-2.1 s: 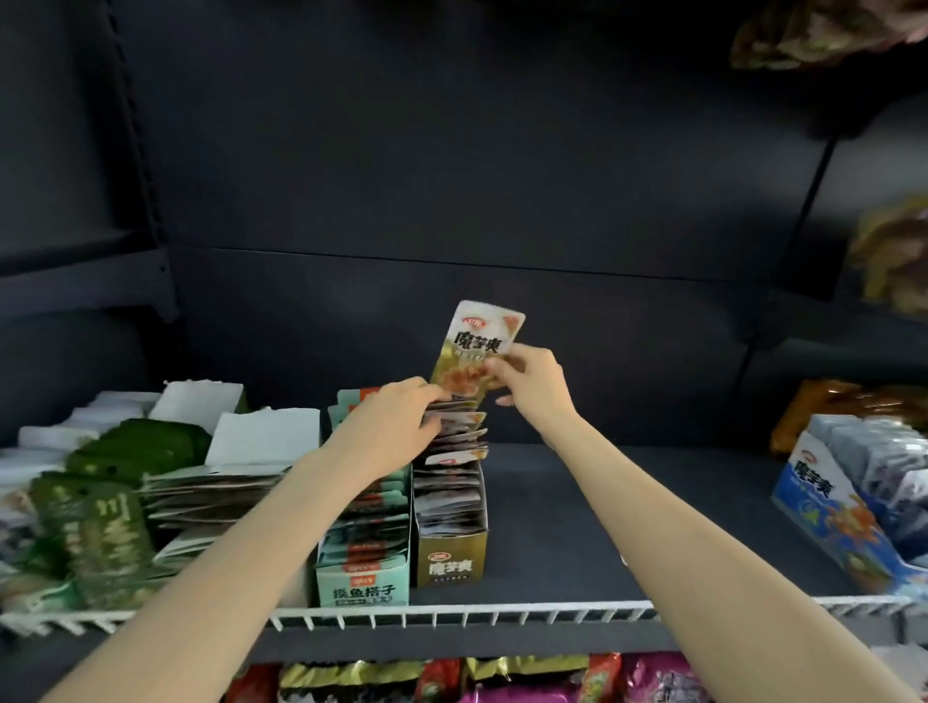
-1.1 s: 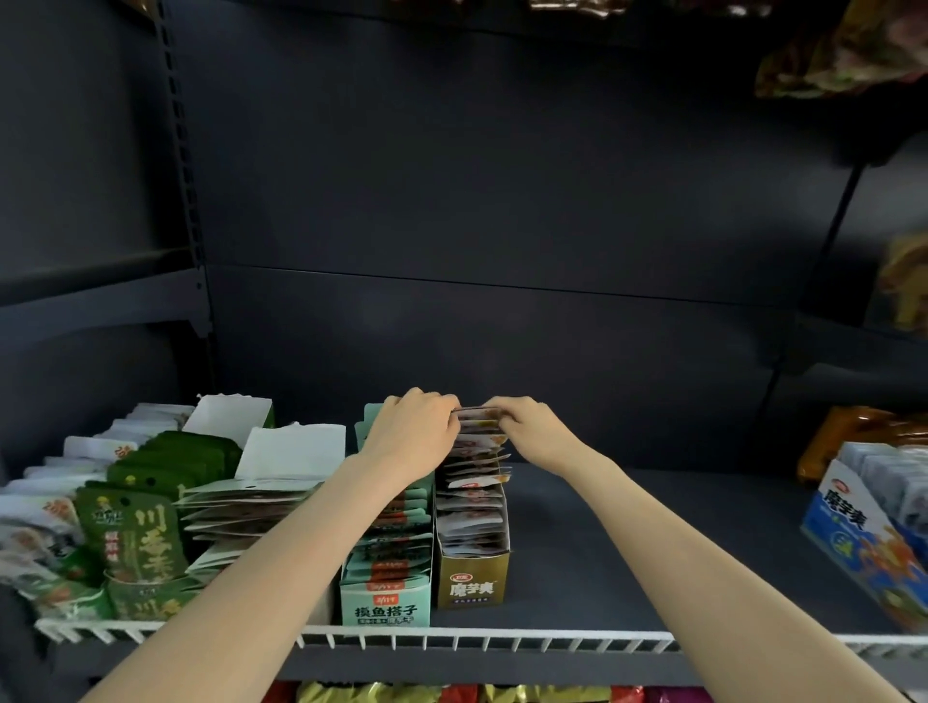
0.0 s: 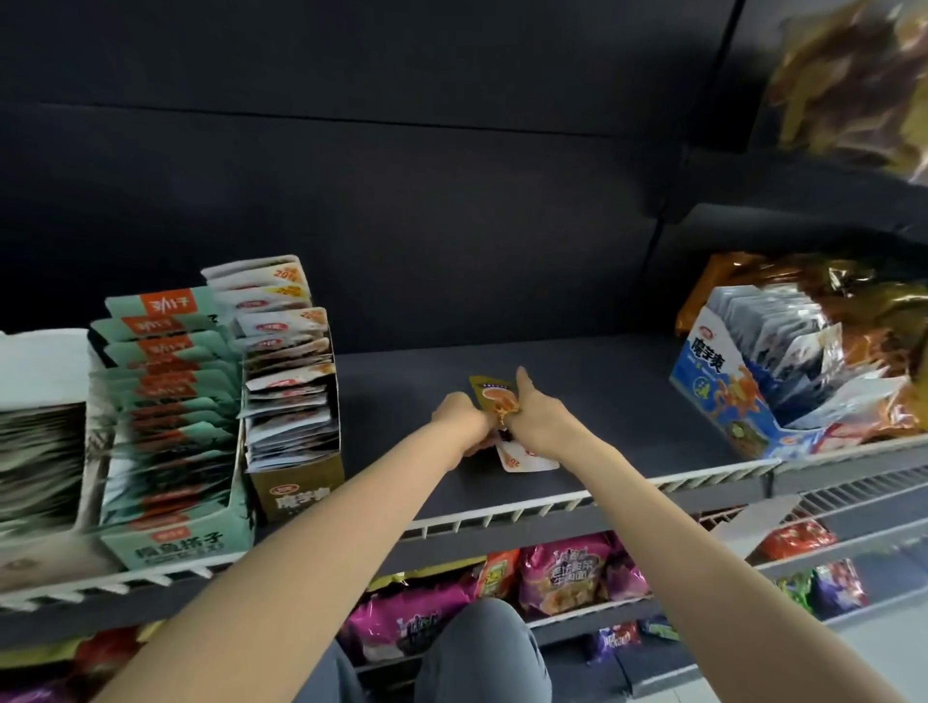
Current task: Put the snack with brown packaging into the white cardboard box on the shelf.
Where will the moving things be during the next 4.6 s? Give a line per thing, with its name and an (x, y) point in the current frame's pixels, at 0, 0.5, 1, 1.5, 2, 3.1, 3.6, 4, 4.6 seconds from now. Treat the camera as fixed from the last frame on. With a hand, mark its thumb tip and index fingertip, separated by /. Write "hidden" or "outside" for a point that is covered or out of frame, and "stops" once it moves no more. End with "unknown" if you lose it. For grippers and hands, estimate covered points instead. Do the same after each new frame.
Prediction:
brown and white snack packet: (509, 423) (425, 323) (262, 217) (255, 278) (233, 270) (246, 270) (252, 259) (254, 275) (263, 274)
left hand: (495, 420)/(488, 424) (413, 291)/(405, 280) (234, 312)/(272, 315) (227, 308)/(265, 303) (227, 273)/(237, 236) (245, 276)/(253, 272) (254, 264)/(249, 244) (256, 300)/(259, 268) (246, 324)/(254, 264)
right hand: (505, 412)/(521, 359) (454, 335)/(463, 339) (305, 252)/(296, 254) (304, 307)/(291, 320) (304, 280)/(284, 290) (283, 311)/(279, 283) (279, 304)/(281, 293) (291, 322)/(278, 293) (293, 321)/(289, 303)

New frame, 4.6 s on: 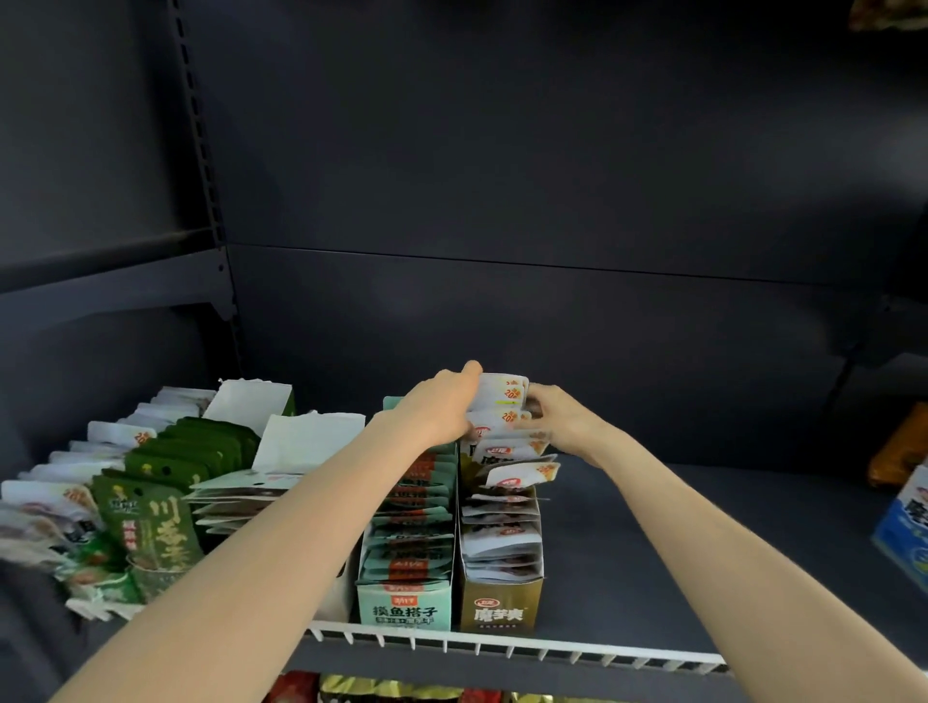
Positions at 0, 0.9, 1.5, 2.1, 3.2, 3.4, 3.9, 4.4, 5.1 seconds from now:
brown and white snack packet: (502, 391) (497, 415) hidden hidden hidden hidden hidden hidden hidden
bunch of brown and white snack packets: (503, 486) (508, 485) (508, 487) (507, 499) (503, 498) (504, 505) (506, 502) (497, 481) (503, 486)
left hand: (469, 425)/(477, 376) (478, 436)/(492, 394) (474, 410)/(482, 407) (532, 443)/(528, 427) (508, 455)/(503, 437) (528, 496)/(511, 462) (516, 503)/(511, 477) (490, 444)/(483, 433) (478, 465)/(498, 405)
right hand: (503, 426)/(497, 410) (521, 424)/(519, 399) (520, 429)/(510, 432) (538, 433)/(515, 414) (506, 474)/(500, 465) (505, 468)/(504, 466) (510, 473)/(499, 459) (513, 442)/(510, 463) (519, 492)/(517, 412)

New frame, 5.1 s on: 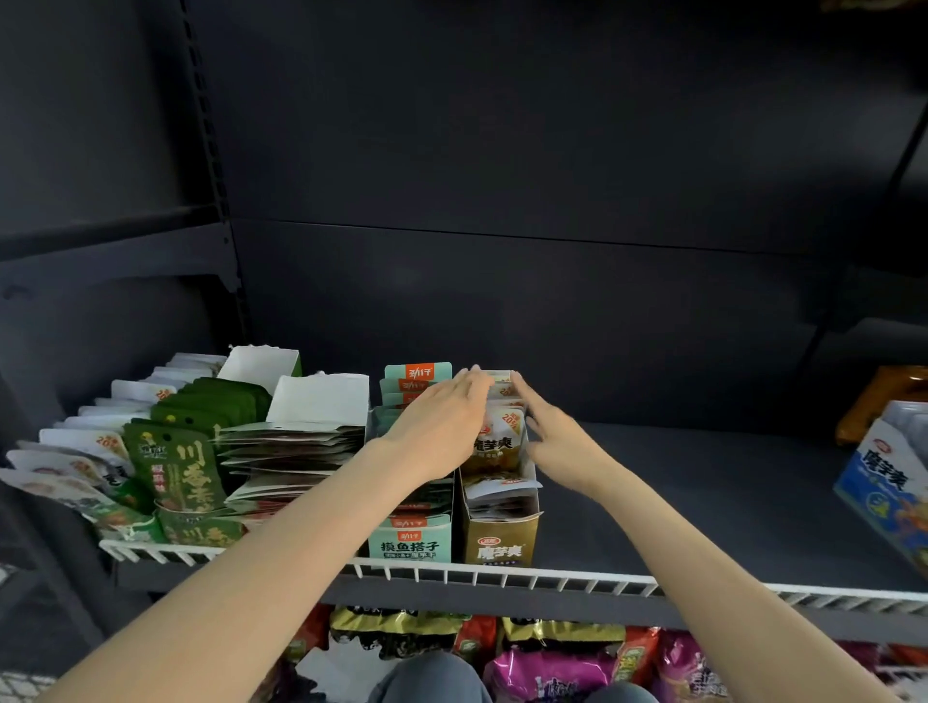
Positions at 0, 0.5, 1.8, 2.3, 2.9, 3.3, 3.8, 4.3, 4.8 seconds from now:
bunch of brown and white snack packets: (497, 439) (500, 438) (500, 429) (506, 437) (502, 422) (504, 422) (506, 435) stops
left hand: (474, 417)/(492, 364) (484, 423)/(499, 366) (492, 388)/(489, 377) (481, 433)/(510, 355) (522, 486)/(508, 454) (497, 478)/(519, 456) (491, 474)/(490, 462) (487, 436)/(500, 421) (490, 425)/(501, 394)
right hand: (511, 442)/(510, 371) (492, 444)/(493, 376) (518, 393)/(511, 386) (514, 448)/(517, 367) (502, 447)/(503, 398) (519, 439)/(503, 401) (522, 435)/(506, 402) (519, 402)/(506, 386) (506, 471)/(514, 376)

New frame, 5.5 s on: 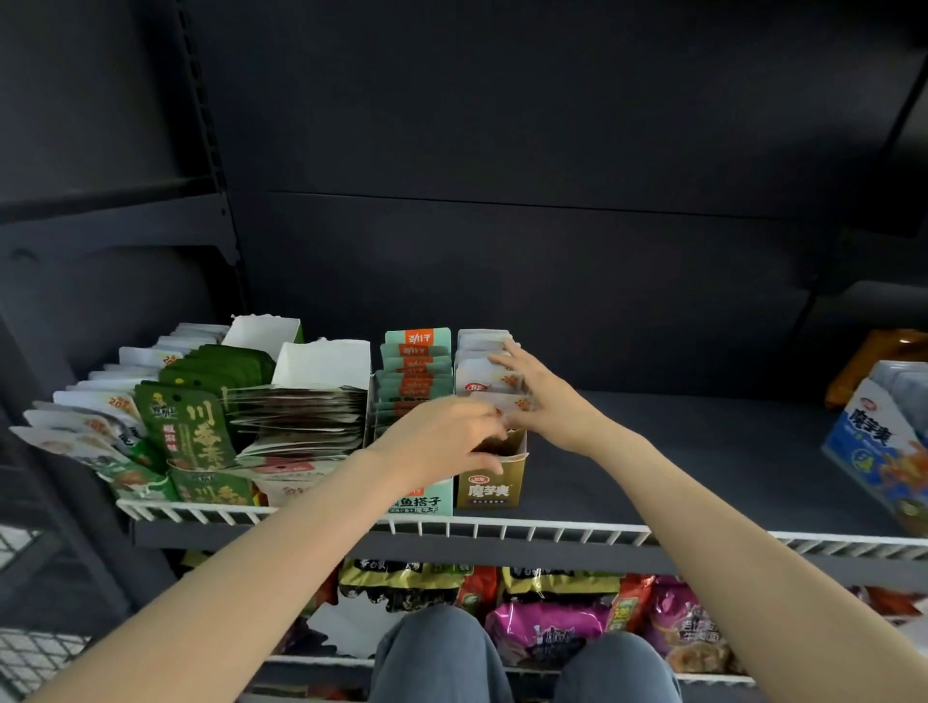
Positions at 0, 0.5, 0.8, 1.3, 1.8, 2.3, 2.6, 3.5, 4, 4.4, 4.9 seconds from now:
bunch of brown and white snack packets: (492, 388) (490, 387) (494, 404) (496, 390) (495, 403) (496, 397) (504, 395) (501, 410) (496, 407) stops
left hand: (509, 457)/(511, 423) (474, 426)/(504, 417) (477, 392)/(499, 382) (496, 420)/(474, 331) (494, 408)/(501, 338) (480, 403)/(492, 328) (508, 433)/(517, 343) (504, 441)/(506, 352) (485, 425)/(505, 362) (475, 422)/(486, 352) (502, 440)/(482, 352)
right hand: (496, 415)/(488, 350) (498, 412)/(491, 348) (501, 402)/(481, 342) (484, 430)/(495, 346) (482, 422)/(492, 347) (506, 413)/(518, 379) (503, 435)/(495, 412) (497, 423)/(504, 391) (483, 438)/(505, 364) (509, 414)/(494, 403) (507, 405)/(493, 400)

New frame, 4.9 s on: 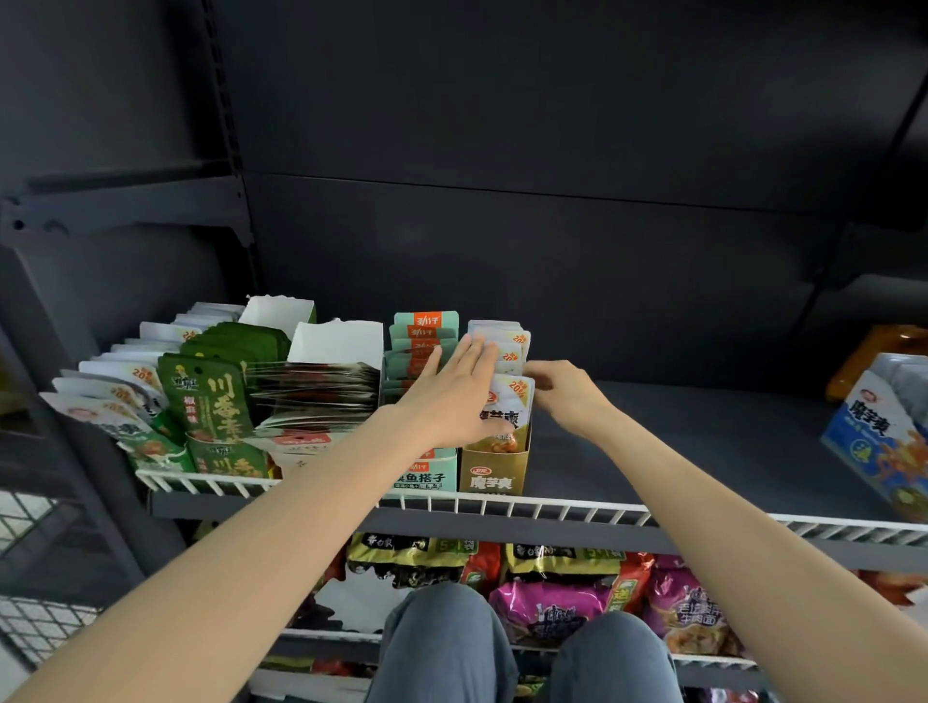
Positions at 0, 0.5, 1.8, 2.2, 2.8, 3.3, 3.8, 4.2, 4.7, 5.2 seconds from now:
left hand: (512, 419)/(494, 334) (507, 421)/(498, 338) (518, 409)/(495, 321) (517, 412)/(494, 322) (510, 408)/(493, 329) (509, 409)/(491, 316) (510, 410)/(493, 324) (518, 406)/(494, 319) (523, 419)/(496, 331) (495, 336)/(487, 319)
right hand: (517, 387)/(502, 382) (531, 385)/(518, 380) (529, 357)/(517, 351) (524, 355)/(515, 354) (517, 351)/(507, 358) (534, 350)/(515, 315) (554, 359)/(523, 314) (538, 368)/(515, 326) (503, 319)/(498, 332) (504, 338)/(504, 318)

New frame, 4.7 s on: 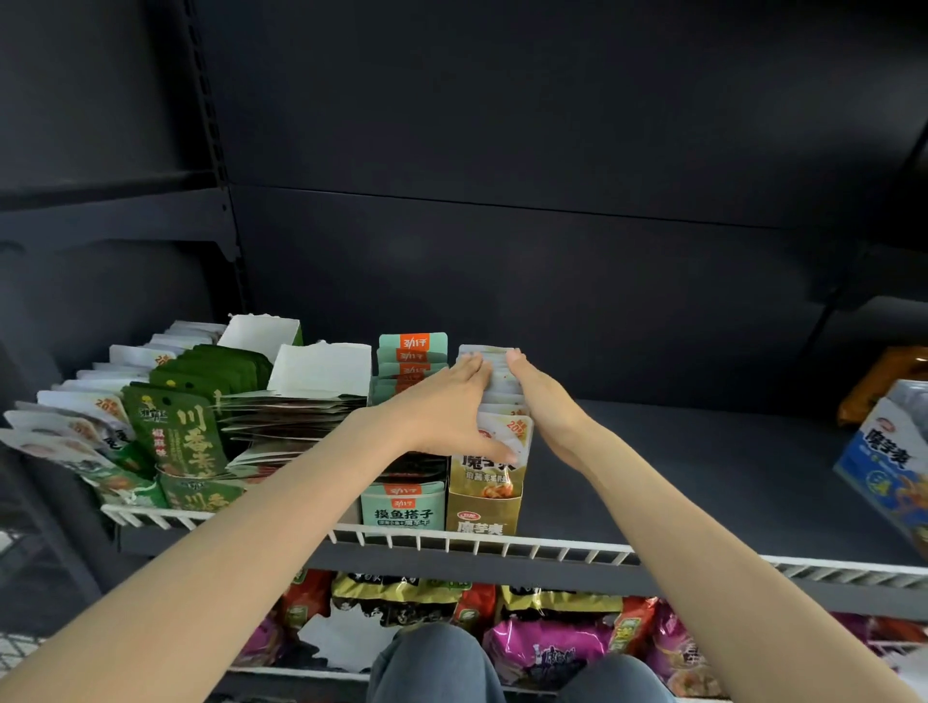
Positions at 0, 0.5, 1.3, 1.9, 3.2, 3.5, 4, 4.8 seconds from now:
bunch of brown and white snack packets: (496, 420) (490, 428) (490, 440) stops
bunch of mint green snack packets: (409, 370) (409, 370) (409, 370) (407, 407) (408, 407) (416, 421) (411, 413) (419, 423)
left hand: (519, 455)/(492, 355) (490, 361)/(483, 342) (387, 365)/(386, 345) (393, 383)/(389, 371) (412, 372)/(404, 359) (405, 433)/(409, 401) (382, 368)/(394, 371) (413, 459)/(392, 436)
right hand: (499, 346)/(494, 355) (500, 363)/(500, 340) (418, 365)/(430, 308) (419, 379)/(415, 364) (419, 379)/(412, 364) (421, 379)/(413, 364) (429, 368)/(419, 367) (414, 399)/(403, 376)

